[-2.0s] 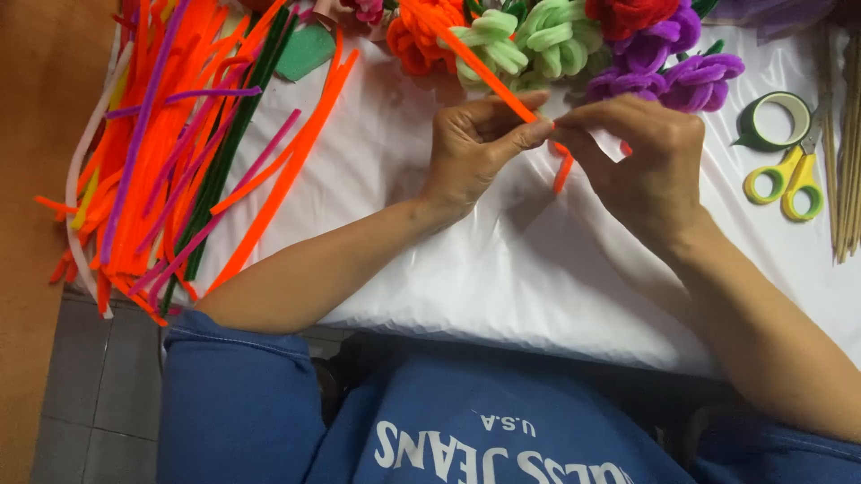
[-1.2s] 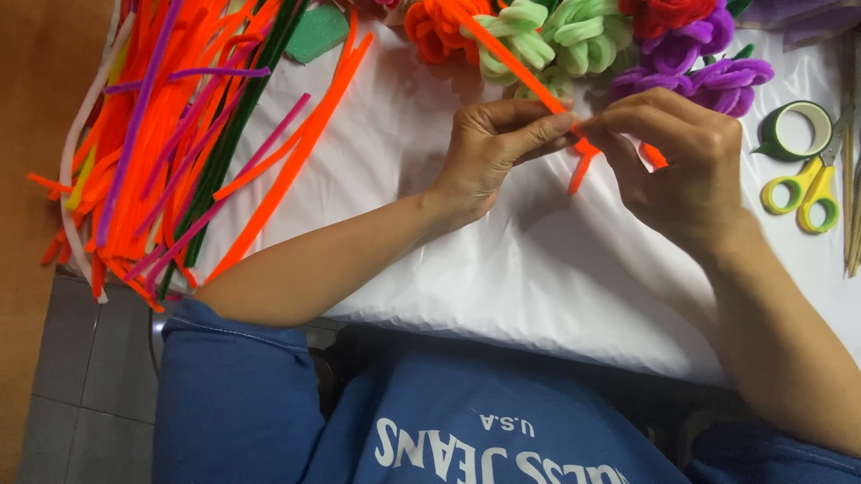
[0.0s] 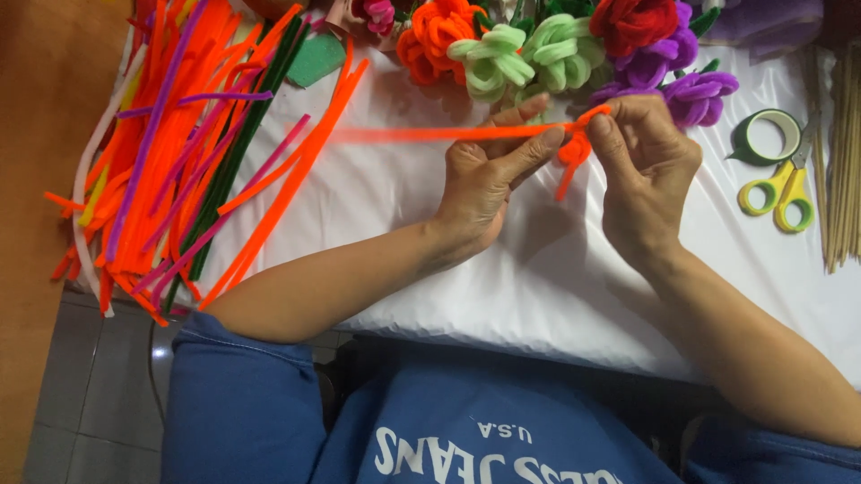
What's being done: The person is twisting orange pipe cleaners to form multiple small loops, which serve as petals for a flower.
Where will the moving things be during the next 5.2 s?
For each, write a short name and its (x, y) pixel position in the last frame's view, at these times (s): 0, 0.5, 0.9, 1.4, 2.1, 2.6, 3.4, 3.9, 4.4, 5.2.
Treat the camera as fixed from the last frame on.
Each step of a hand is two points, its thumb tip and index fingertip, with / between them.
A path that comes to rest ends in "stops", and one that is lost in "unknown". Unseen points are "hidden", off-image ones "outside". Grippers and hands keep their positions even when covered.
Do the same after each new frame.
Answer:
orange pipe cleaner: (484, 133) (518, 99) (511, 89) (533, 86) (514, 85) (528, 84) (585, 140) (560, 127) (572, 129) (569, 143)
left hand: (554, 139)/(546, 100) (562, 149)/(561, 129) (554, 135)/(552, 112) (560, 141)/(555, 136) (557, 132)/(557, 120) (562, 138)/(557, 88) (563, 145)/(559, 87) (547, 122)/(541, 79) (554, 116)/(560, 85) (563, 159)/(558, 160)
right hand: (593, 116)/(593, 127) (573, 132)/(591, 137) (566, 126)/(578, 128) (571, 130)/(577, 137) (574, 122)/(632, 93) (584, 116)/(604, 106) (590, 124)/(585, 132) (564, 134)/(564, 133) (580, 126)/(587, 131) (577, 145)/(576, 138)

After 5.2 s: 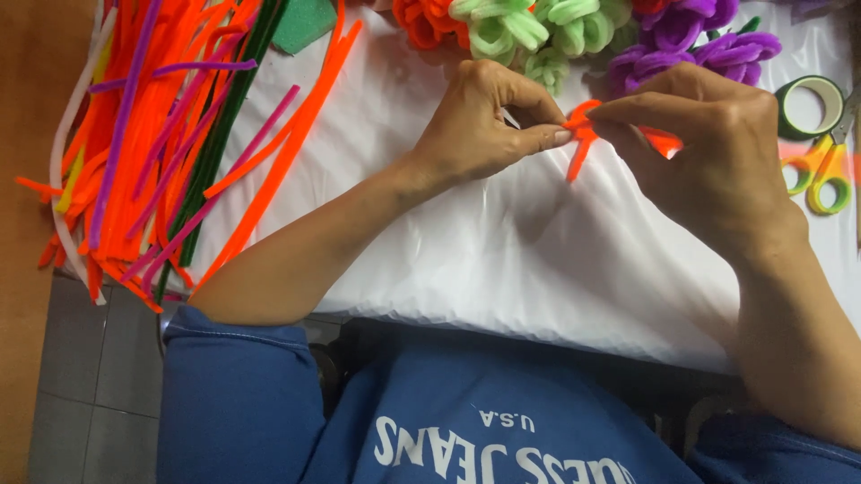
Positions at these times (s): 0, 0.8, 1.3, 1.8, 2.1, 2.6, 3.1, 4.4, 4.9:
orange pipe cleaner: (584, 116) (595, 118) (601, 102) (588, 106) (593, 102) (583, 100) (588, 111) (598, 114) (586, 101)
left hand: (577, 134)/(571, 135) (578, 101)/(581, 88) (586, 101)/(594, 70) (582, 111)/(574, 109) (582, 106)/(576, 101) (571, 94)/(574, 89) (592, 126)/(592, 91) (596, 122)/(567, 79) (578, 103)/(551, 68)
right hand: (593, 117)/(593, 110) (583, 103)/(589, 93) (602, 92)/(611, 104) (597, 98)/(604, 95) (606, 105)/(612, 92) (582, 108)/(582, 97) (601, 108)/(600, 113) (600, 121)/(614, 109) (584, 113)/(586, 102)

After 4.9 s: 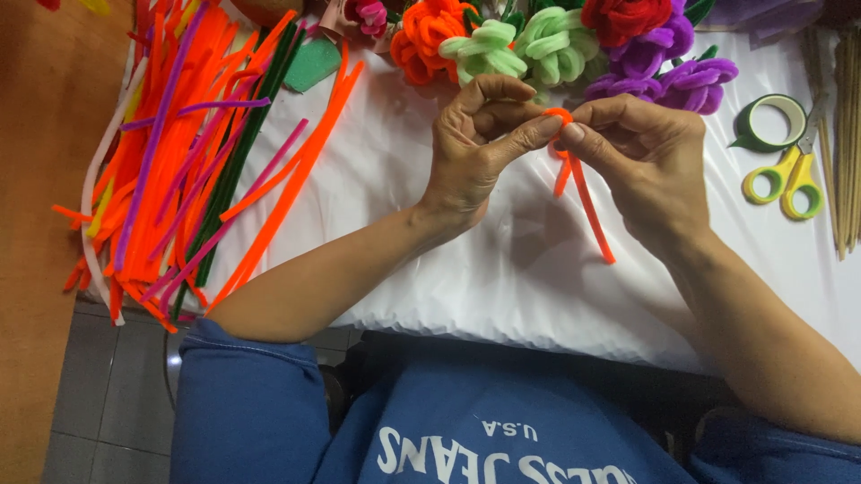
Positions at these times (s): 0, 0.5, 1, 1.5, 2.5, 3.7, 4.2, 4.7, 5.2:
orange pipe cleaner: (562, 124) (566, 133) (551, 159) (567, 144) (569, 138) (571, 135) (570, 136) (561, 156) (570, 143)
left hand: (555, 125)/(530, 97) (568, 148)/(570, 136) (554, 151)/(549, 160) (560, 134)/(555, 139) (575, 157)/(573, 133) (560, 130)/(561, 127) (577, 156)/(574, 131) (564, 151)/(555, 154) (562, 132)/(560, 130)
right hand: (561, 135)/(563, 125) (555, 145)/(569, 142) (562, 152)/(568, 148) (585, 148)/(591, 138) (579, 141)/(578, 144) (573, 149)/(576, 129) (579, 143)/(581, 143) (597, 139)/(584, 148) (580, 142)/(582, 124)

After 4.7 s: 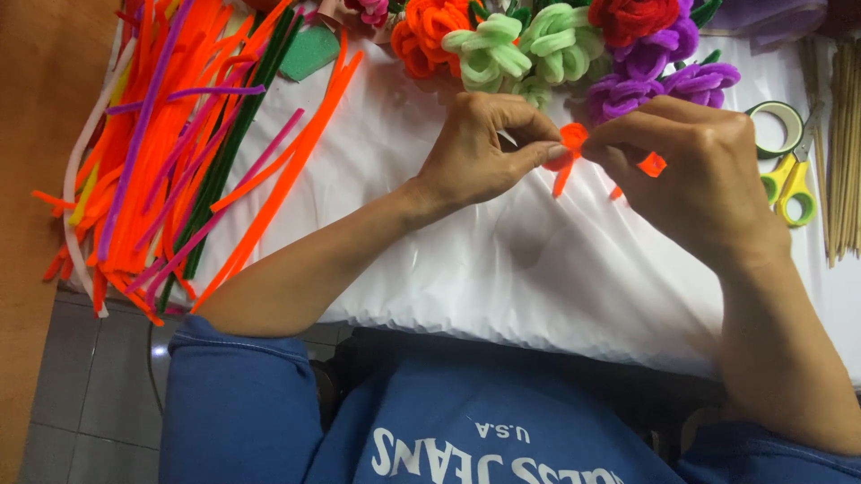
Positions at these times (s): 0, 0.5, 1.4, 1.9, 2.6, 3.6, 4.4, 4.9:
orange pipe cleaner: (565, 153) (576, 140) (574, 141) (570, 160) (576, 128) (561, 168) (574, 129) (572, 130)
left hand: (569, 149)/(560, 151) (569, 129)/(566, 127) (578, 135)/(578, 109) (576, 154)/(569, 165) (565, 120)/(566, 113) (567, 152)/(565, 167) (564, 119)/(563, 117) (565, 122)/(565, 123)
right hand: (602, 137)/(589, 147) (585, 140)/(589, 122) (588, 136)/(587, 144) (588, 146)/(588, 149) (582, 135)/(585, 117) (580, 156)/(586, 153) (584, 130)/(584, 114) (592, 115)/(591, 127)

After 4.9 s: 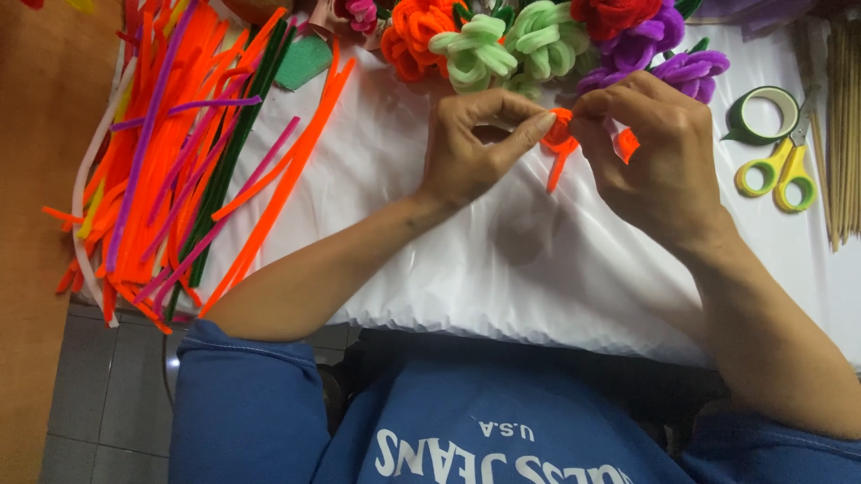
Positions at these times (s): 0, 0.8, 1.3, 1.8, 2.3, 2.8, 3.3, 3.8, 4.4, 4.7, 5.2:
orange pipe cleaner: (558, 126) (551, 160) (552, 139) (557, 160) (547, 143) (554, 146) (553, 137) (560, 142) (563, 143) (566, 150) (567, 155)
left hand: (549, 119)/(550, 120) (556, 145)/(550, 152) (554, 120)/(549, 126) (568, 153)/(568, 151) (550, 127)/(548, 130) (556, 131)/(555, 136) (554, 122)/(551, 128) (560, 134)/(564, 131) (558, 135)/(571, 136) (561, 148)/(575, 140) (560, 152)/(573, 144)
right hand: (578, 110)/(577, 122) (581, 154)/(584, 140) (566, 143)/(570, 124) (573, 156)/(568, 152) (582, 124)/(577, 127) (575, 116)/(568, 130) (570, 131)/(575, 110) (578, 139)/(580, 137) (581, 142)/(579, 127) (591, 144)/(596, 136) (596, 161)/(599, 153)

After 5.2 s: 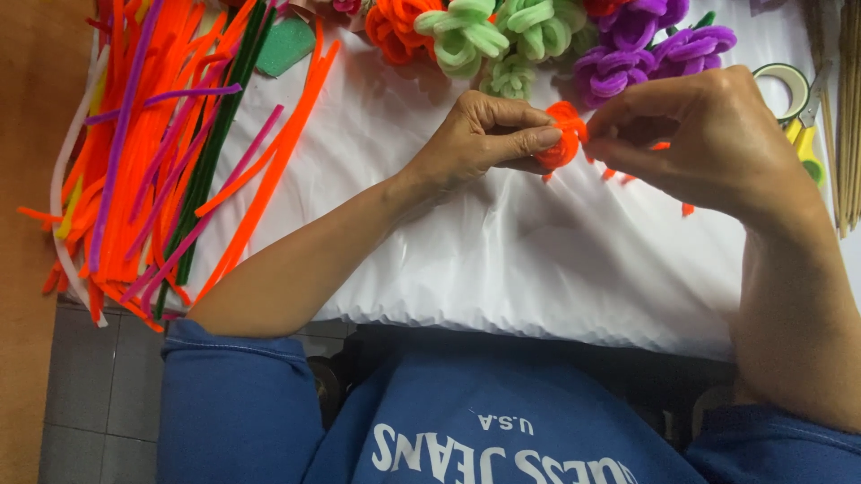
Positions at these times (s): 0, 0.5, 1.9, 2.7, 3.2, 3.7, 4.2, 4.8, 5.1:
orange pipe cleaner: (562, 141) (553, 114) (539, 89) (539, 93) (537, 96) (540, 102) (557, 65) (545, 90) (559, 100)
left hand: (554, 139)/(568, 129) (544, 111)/(561, 110) (524, 89)/(538, 74) (528, 88)/(531, 71) (533, 90)/(535, 95) (533, 93)/(533, 102) (540, 88)/(545, 59) (536, 97)/(538, 83) (550, 107)/(558, 96)
right hand: (593, 147)/(596, 139) (574, 101)/(577, 91) (514, 104)/(540, 89) (617, 75)/(607, 94) (547, 85)/(565, 83) (547, 113)/(550, 103) (569, 80)/(570, 75) (580, 69)/(568, 51) (558, 98)/(563, 87)

